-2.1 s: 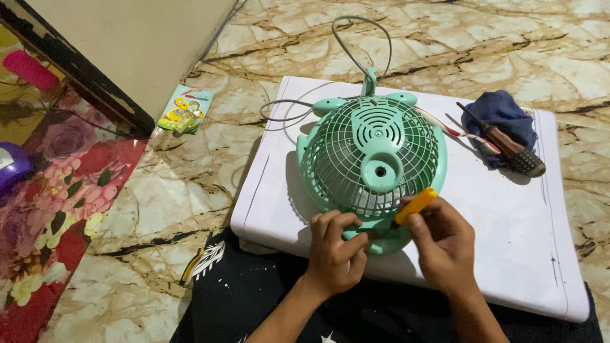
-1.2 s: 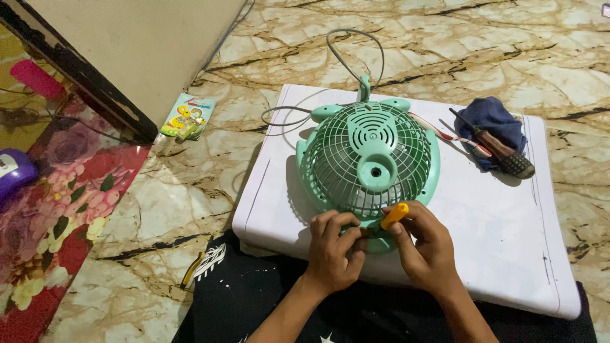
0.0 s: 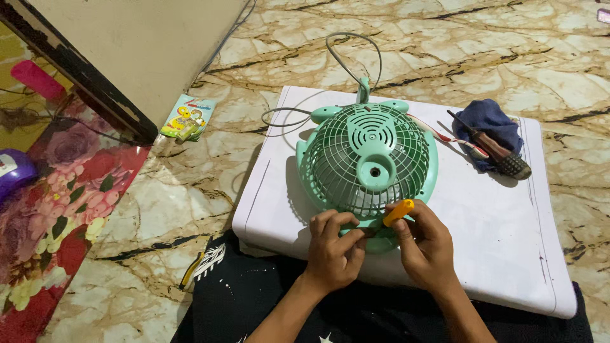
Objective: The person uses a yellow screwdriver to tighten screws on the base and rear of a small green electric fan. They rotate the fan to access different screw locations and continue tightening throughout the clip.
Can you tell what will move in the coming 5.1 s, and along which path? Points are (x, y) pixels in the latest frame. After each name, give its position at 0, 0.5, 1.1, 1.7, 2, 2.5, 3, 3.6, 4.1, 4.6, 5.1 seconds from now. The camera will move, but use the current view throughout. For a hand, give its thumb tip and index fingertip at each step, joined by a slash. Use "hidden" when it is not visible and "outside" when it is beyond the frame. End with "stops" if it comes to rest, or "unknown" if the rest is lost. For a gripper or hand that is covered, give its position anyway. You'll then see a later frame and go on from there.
yellow screwdriver: (396, 215) (392, 218) (389, 232) (392, 229) (392, 229) (391, 229) (389, 230) (389, 230) (388, 232) (389, 231) (391, 225)
left hand: (362, 244)/(362, 235) (359, 247)/(362, 234) (375, 244)/(377, 225) (371, 244)/(382, 224) (369, 244)/(382, 225) (370, 244)/(381, 225) (374, 241)/(380, 228) (369, 245)/(379, 228) (373, 244)/(381, 225) (378, 240)/(385, 217) (387, 232)/(390, 217)
right hand: (396, 221)/(390, 208) (391, 227)/(390, 211) (403, 238)/(390, 217) (406, 235)/(396, 215) (407, 236)/(396, 213) (404, 236)/(395, 214) (403, 237)/(393, 214) (403, 236)/(392, 215) (403, 243)/(389, 218) (397, 233)/(399, 220) (383, 230)/(398, 226)

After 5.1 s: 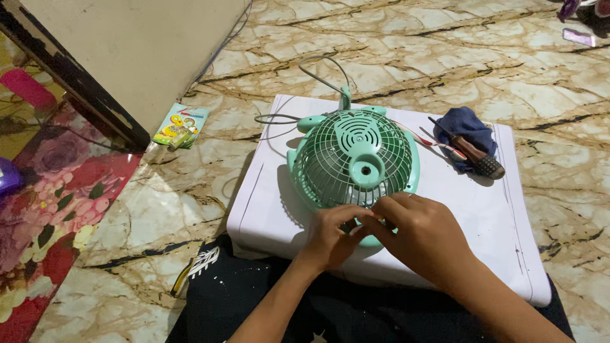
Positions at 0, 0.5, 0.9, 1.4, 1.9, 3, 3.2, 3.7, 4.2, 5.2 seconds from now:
yellow screwdriver: (375, 218) (374, 220) (374, 215) (372, 219) (376, 214) (382, 213) (384, 209) (381, 214) (384, 213) (379, 217)
left hand: (372, 226)/(374, 212) (373, 225)/(373, 216) (380, 231)/(372, 212) (367, 219)/(375, 214) (385, 229)/(382, 212) (386, 227)/(388, 218) (381, 216)/(385, 211) (380, 233)/(386, 215) (376, 218)/(372, 224) (377, 220)/(384, 218)
right hand: (367, 222)/(381, 218) (384, 222)/(376, 211) (373, 220)/(380, 212) (380, 222)/(371, 207) (375, 219)/(386, 213) (378, 217)/(401, 218) (374, 219)/(395, 210) (379, 220)/(386, 214) (375, 223)/(378, 210) (382, 221)/(373, 209)

